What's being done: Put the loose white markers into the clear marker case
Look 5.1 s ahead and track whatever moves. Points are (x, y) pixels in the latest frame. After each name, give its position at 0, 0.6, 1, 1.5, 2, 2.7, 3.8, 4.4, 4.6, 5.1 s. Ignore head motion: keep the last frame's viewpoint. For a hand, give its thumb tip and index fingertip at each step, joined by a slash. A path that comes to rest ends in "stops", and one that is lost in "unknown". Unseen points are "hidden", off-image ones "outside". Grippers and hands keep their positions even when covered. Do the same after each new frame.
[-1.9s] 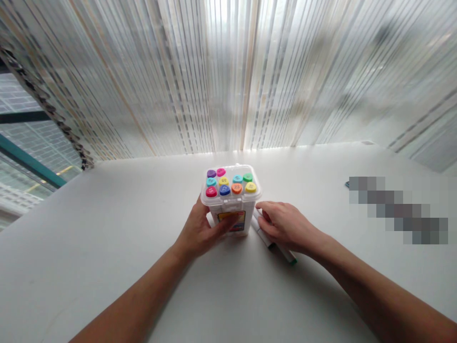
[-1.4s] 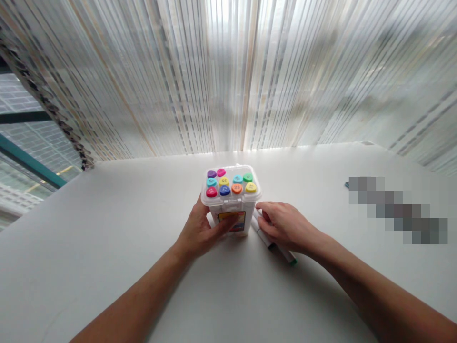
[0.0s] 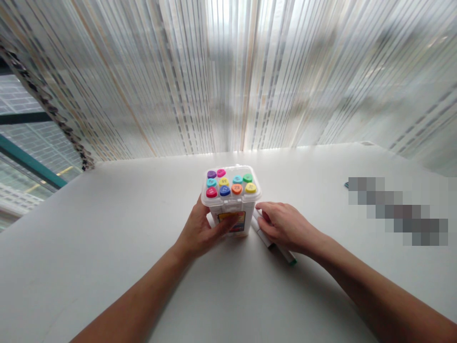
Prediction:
right hand: (260, 217)/(263, 223) (261, 217)/(264, 223) (261, 217)/(264, 223) (261, 217)/(264, 222) (255, 216)/(260, 220) (254, 218)/(255, 219) stops

